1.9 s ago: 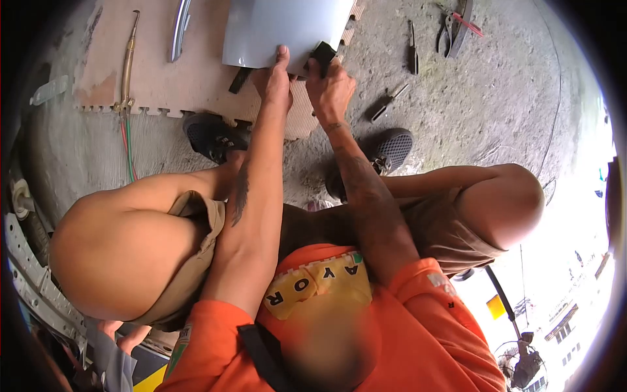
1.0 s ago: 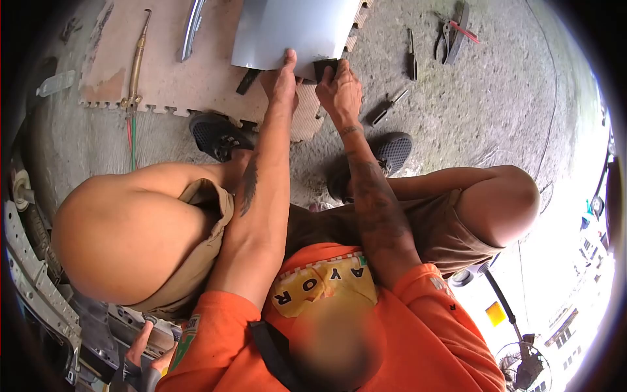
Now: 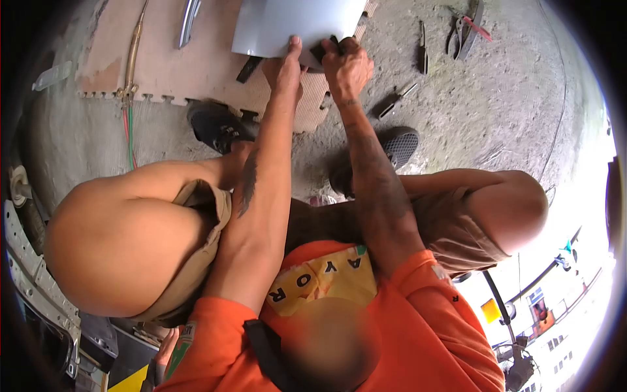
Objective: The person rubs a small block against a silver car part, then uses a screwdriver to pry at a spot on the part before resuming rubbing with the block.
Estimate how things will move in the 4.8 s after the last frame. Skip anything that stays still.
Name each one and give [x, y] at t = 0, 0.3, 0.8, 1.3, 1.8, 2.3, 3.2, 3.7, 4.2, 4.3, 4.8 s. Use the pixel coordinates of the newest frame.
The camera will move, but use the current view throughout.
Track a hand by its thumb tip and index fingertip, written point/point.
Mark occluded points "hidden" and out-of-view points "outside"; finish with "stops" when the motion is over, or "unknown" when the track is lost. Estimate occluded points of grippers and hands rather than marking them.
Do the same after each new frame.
small black sanding block: [325, 50] [327, 49] [329, 47] [330, 48] [328, 44] [328, 54] [335, 56] [339, 47] [334, 51] [336, 36] [335, 37]
right hand: [327, 44]/[334, 48] [328, 43]/[338, 49] [330, 39]/[341, 47] [330, 44]/[339, 50] [328, 38]/[340, 48] [330, 49]/[339, 62] [335, 47]/[343, 62] [331, 48]/[339, 57] [329, 49]/[340, 60] [333, 37]/[342, 46] [329, 41]/[339, 52]

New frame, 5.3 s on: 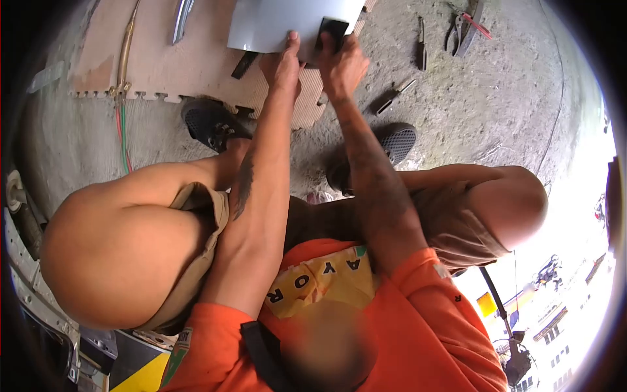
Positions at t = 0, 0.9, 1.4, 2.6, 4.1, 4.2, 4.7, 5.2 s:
small black sanding block: [331, 33] [333, 34] [332, 30] [328, 45] [331, 40] [328, 48] [331, 47] [335, 30]
right hand: [325, 37]/[336, 46] [325, 42]/[337, 51] [325, 36]/[335, 43] [324, 45]/[334, 55] [322, 47]/[332, 56] [322, 48]/[333, 59] [325, 46]/[336, 55] [328, 36]/[338, 48]

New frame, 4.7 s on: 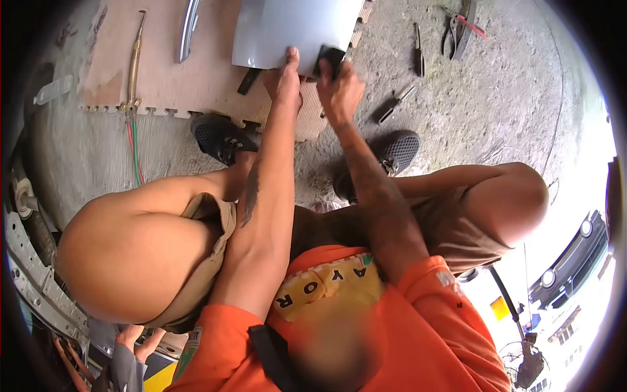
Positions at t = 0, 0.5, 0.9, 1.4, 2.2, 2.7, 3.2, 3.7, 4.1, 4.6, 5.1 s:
small black sanding block: [329, 61] [331, 43] [329, 62] [329, 55] [331, 49] [331, 40] [326, 61] [334, 53] [326, 60] [329, 55] [324, 38]
right hand: [323, 60]/[335, 68] [326, 50]/[337, 61] [321, 55]/[333, 61] [322, 60]/[333, 69] [325, 58]/[335, 65] [325, 43]/[335, 52] [320, 56]/[332, 65] [327, 53]/[339, 63] [319, 60]/[332, 66] [323, 58]/[334, 66] [324, 45]/[335, 45]

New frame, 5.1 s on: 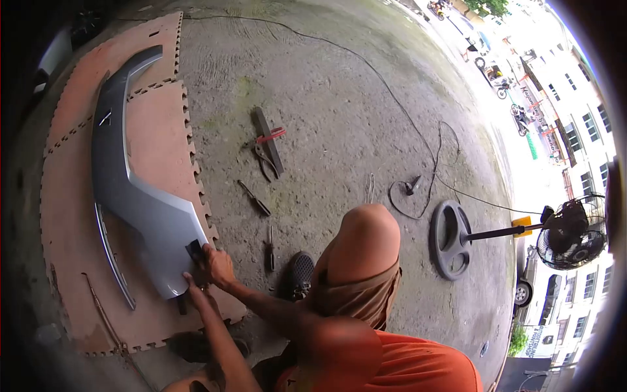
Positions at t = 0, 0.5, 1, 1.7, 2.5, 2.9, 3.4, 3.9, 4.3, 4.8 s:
small black sanding block: [196, 252] [209, 268] [208, 259] [210, 274] [205, 260] [209, 269] [203, 259] [200, 251] [203, 257] [197, 252]
right hand: [199, 256]/[205, 250] [210, 271]/[217, 268] [204, 261]/[212, 258] [205, 275]/[212, 268] [203, 263]/[214, 263] [205, 268]/[216, 268] [202, 262]/[212, 263] [198, 254]/[208, 253] [201, 263]/[212, 263] [196, 255]/[206, 254]

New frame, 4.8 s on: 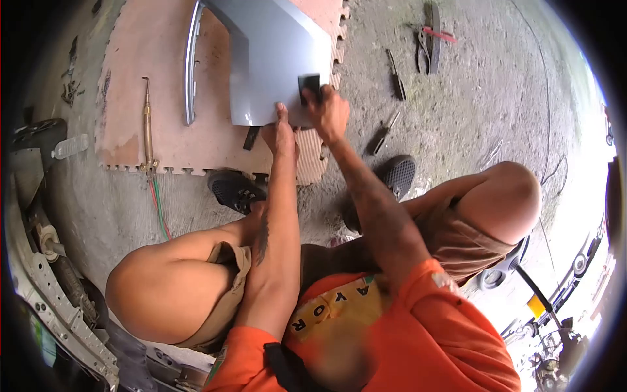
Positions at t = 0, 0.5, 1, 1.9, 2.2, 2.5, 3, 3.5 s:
small black sanding block: [310, 89] [364, 79] [388, 117] [384, 107] [384, 109] [380, 107] [382, 105] [384, 103]
left hand: [282, 103]/[277, 104] [277, 128]/[267, 135] [332, 106]/[312, 77] unknown
right hand: [307, 91]/[318, 97] [359, 80]/[367, 81] [386, 112]/[382, 124] [379, 102]/[377, 109] [381, 109]/[376, 113] [378, 105]/[372, 108] unknown

